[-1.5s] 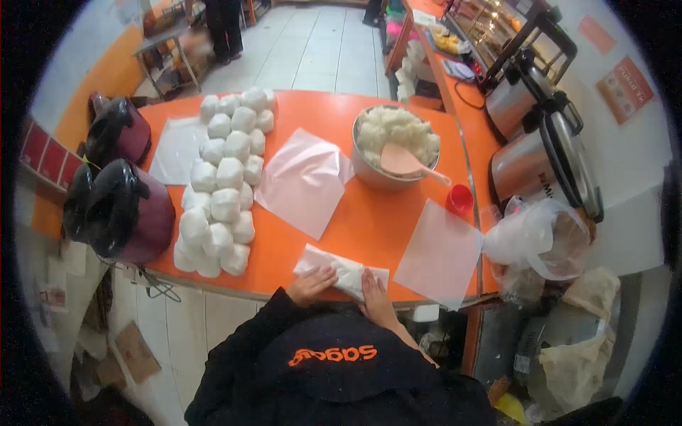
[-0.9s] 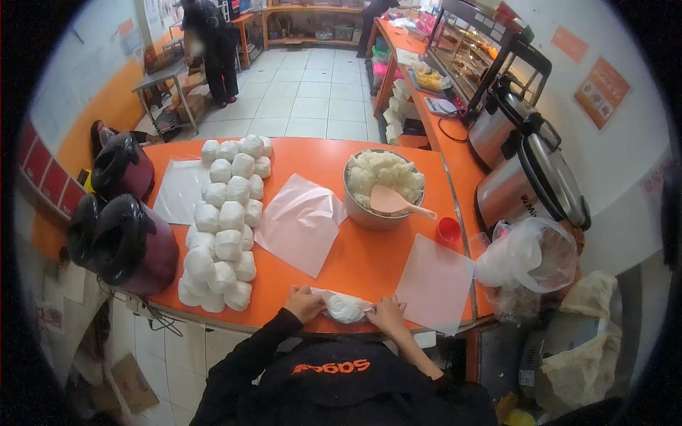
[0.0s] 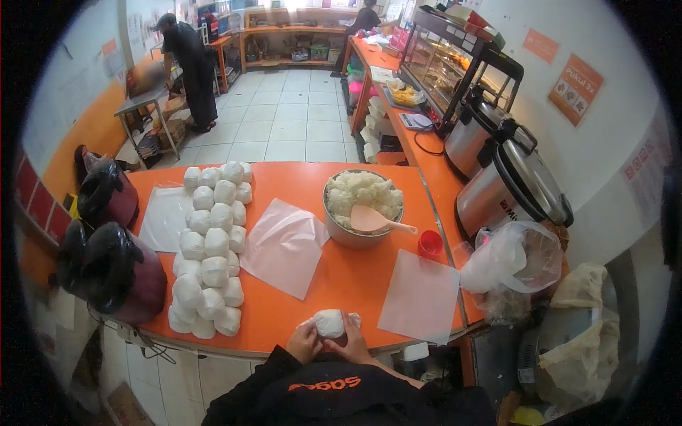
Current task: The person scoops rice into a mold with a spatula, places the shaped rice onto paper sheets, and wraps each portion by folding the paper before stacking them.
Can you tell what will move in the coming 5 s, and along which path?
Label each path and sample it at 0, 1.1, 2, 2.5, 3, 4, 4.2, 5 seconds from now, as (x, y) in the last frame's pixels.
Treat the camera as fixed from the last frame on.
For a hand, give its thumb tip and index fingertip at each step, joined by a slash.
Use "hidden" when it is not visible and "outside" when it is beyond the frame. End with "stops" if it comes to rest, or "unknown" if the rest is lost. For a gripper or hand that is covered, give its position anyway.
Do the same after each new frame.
white paper-wrapped rice portion: (329, 324) (304, 306) (254, 316) (247, 293) (192, 258) stops
bunch of white paper sheets: hidden hidden hidden hidden hidden (155, 222) (154, 223) (179, 221)
left hand: (320, 341)/(319, 327) (305, 321)/(303, 308) (255, 327)/(246, 311) (223, 319)/(209, 305) (213, 313)/(196, 295) (169, 199)/(166, 195) (169, 186)/(168, 184) (171, 198)/(172, 190)
right hand: (326, 341)/(345, 311) (298, 311)/(309, 288) (260, 318)/(257, 303) (247, 288)/(250, 272) (192, 250)/(203, 245) (336, 303)/(338, 302) stops

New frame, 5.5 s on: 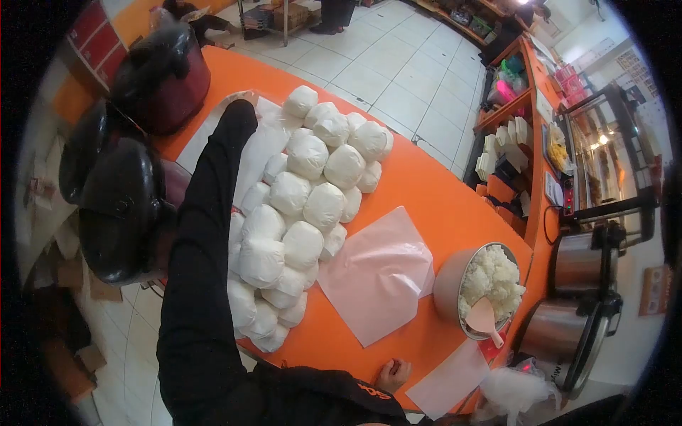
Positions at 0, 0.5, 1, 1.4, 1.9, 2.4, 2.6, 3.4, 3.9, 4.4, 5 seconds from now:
smooth translucent wrapping sheet: (449, 381) (449, 381) (449, 381) (449, 381) (449, 381) (449, 381) (449, 381) (480, 398) (426, 363) (413, 371) (405, 377)
wrinkled glossy wrapping sheet: (376, 274) (376, 274) (376, 274) (376, 274) (376, 274) (376, 274) (376, 274) (376, 274) (376, 274) (378, 265) (401, 233)
bunch of white paper sheets: (254, 151) (255, 150) (257, 151) (256, 148) (257, 132) (260, 43) (247, 20) (432, 408) (447, 393) (446, 387) (450, 384)
left hand: (252, 116)/(255, 98) (254, 117)/(260, 100) (257, 113)/(266, 98) (260, 107)/(266, 100) (248, 88)/(248, 87) (222, 11)/(222, 9) outside (464, 422)/(477, 416) (395, 383)/(414, 371) (379, 345)/(388, 328) (412, 323)/(418, 307)
right hand: (390, 361)/(393, 362) (391, 361)/(394, 361) (392, 362)/(394, 361) (393, 362)/(395, 361) (390, 362)/(393, 362) (391, 362)/(394, 362) (394, 360)/(395, 361) outside/(455, 422) (460, 415)/(459, 410) (442, 396)/(460, 389) (451, 392)/(457, 385)

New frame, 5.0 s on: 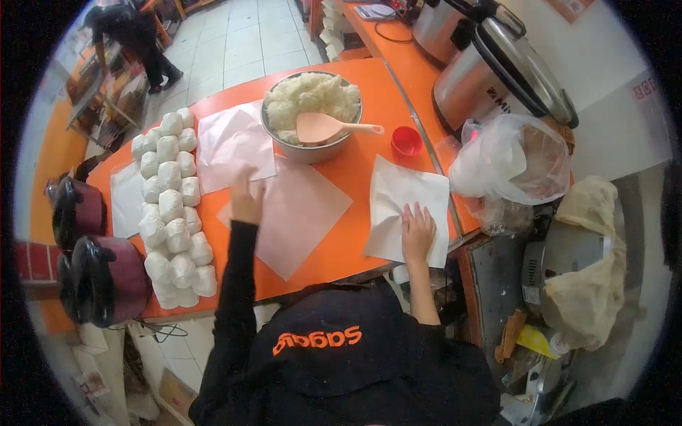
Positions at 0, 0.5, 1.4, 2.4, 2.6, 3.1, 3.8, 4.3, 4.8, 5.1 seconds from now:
bunch of white paper sheets: (407, 212) (388, 215) stops
peach plastic rice spatula: (328, 127) (328, 127) (389, 131) (401, 108) (370, 131) (299, 97) (318, 106) (364, 109) (330, 104) (328, 105)
red plastic cup mold: (406, 142) (406, 142) (406, 142) (416, 124) (344, 149) (270, 152) (227, 157) (298, 87) (307, 89) (310, 94)
left hand: (265, 185)/(256, 170) (349, 248)/(346, 230) (282, 245)/(269, 225) (285, 235)/(276, 217) (302, 197)/(298, 180) (257, 149)/(258, 138) (221, 150)/(217, 142) (312, 88)/(289, 73) (319, 88)/(296, 75) (318, 90)/(294, 78)
right hand: (404, 216)/(408, 206) (381, 147)/(392, 129) (399, 154)/(409, 154) (405, 138)/(412, 135) (354, 171)/(362, 162) (336, 117)/(337, 115) (343, 115)/(332, 109) (381, 102)/(396, 110) (343, 105)/(358, 112) (330, 108)/(347, 113)

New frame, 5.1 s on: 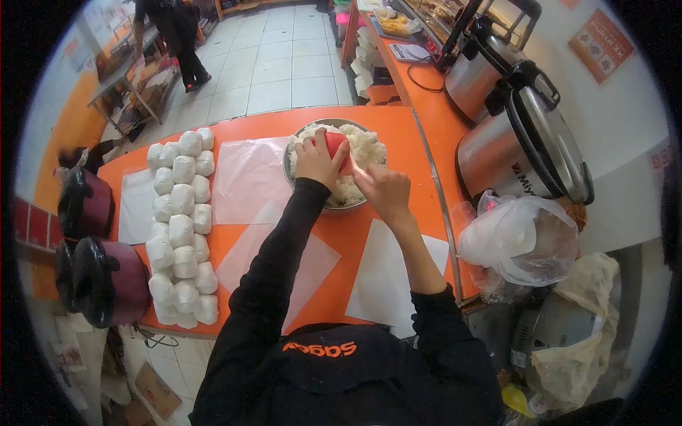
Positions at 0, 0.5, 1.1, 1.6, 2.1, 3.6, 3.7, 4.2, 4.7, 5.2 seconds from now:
peach plastic rice spatula: (354, 167) (376, 148) (335, 170) (366, 152) (357, 163) (371, 155) (382, 154) (339, 182) (349, 158) (355, 153)
red plastic cup mold: (337, 151) (314, 153) (323, 163) (322, 164) (321, 167) (322, 171) (319, 170) (321, 173) (319, 174) (317, 167)
left hand: (346, 148)/(323, 130) (292, 137)/(313, 131) (304, 145)/(316, 144) (298, 143)/(318, 140) (300, 142)/(323, 147) (298, 160)/(317, 149) (291, 159)/(314, 147) (308, 158)/(316, 153) (300, 152)/(315, 151) (295, 145)/(311, 146)
right hand: (356, 173)/(372, 181) (396, 169)/(398, 167) (358, 196)/(358, 183) (389, 169)/(383, 159) (379, 187)/(373, 175) (394, 183)/(391, 156) (401, 178)/(398, 161) (351, 203)/(346, 188) (371, 180)/(365, 171) (366, 178)/(362, 168)

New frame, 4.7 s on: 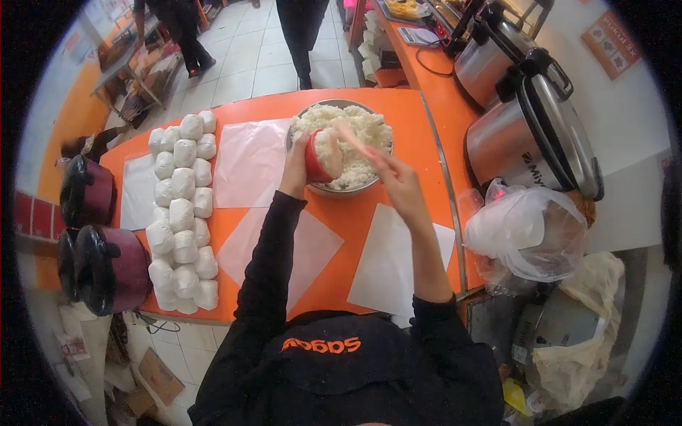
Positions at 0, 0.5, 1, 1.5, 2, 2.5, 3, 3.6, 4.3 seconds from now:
peach plastic rice spatula: (353, 140) (361, 134) (379, 148) (390, 148) (397, 176) (308, 229) stops
red plastic cup mold: (322, 155) (321, 147) (328, 148) (346, 159) (316, 220) (239, 319) (215, 296) (242, 263) (371, 166)
molded rice mound: hidden hidden hidden hidden hidden (286, 262) (277, 259) (269, 255) (270, 256)
left hand: (302, 133)/(319, 133) (297, 125)/(314, 127) (299, 127)/(319, 124) (297, 135)/(313, 131) (250, 185)/(279, 166) (253, 274)/(267, 253) (279, 301)/(250, 276) (283, 308)/(259, 284) (262, 308)/(246, 286)
right hand: (376, 163)/(370, 154) (371, 161)/(367, 150) (376, 162)/(369, 153) (369, 164)/(371, 159) (373, 194)/(373, 193) (302, 260)/(274, 256) (259, 263)/(252, 239) (269, 228)/(292, 200) (306, 237)/(312, 233)

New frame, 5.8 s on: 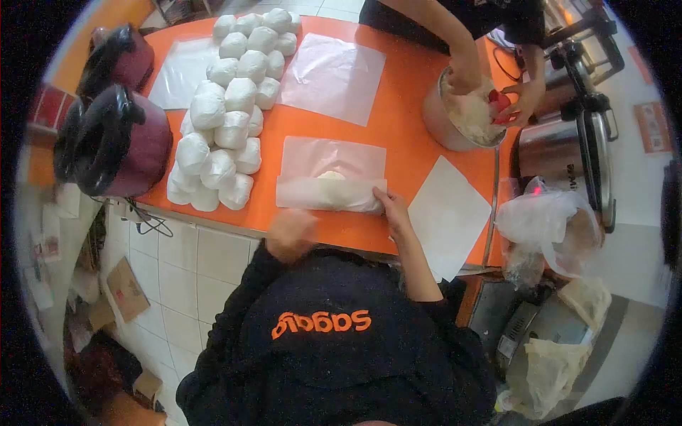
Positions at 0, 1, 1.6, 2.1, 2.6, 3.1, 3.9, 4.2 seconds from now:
smooth translucent wrapping sheet: (331, 177) (333, 178) (332, 186) (325, 189) (328, 188) (327, 189) (315, 183) (305, 189)
left hand: (306, 222)/(306, 208) (330, 209)/(335, 184) (310, 184)/(304, 180) (311, 210)/(307, 183) (302, 207)/(305, 198) (304, 201)/(304, 190) (313, 217)/(306, 196) (298, 216)/(298, 194)
right hand: (375, 188)/(370, 191) (339, 161)/(339, 158) (336, 214)/(340, 186) (333, 219)/(339, 189) (357, 196)/(354, 186) (349, 197)/(343, 171) (304, 185)/(319, 169) (290, 201)/(305, 176)

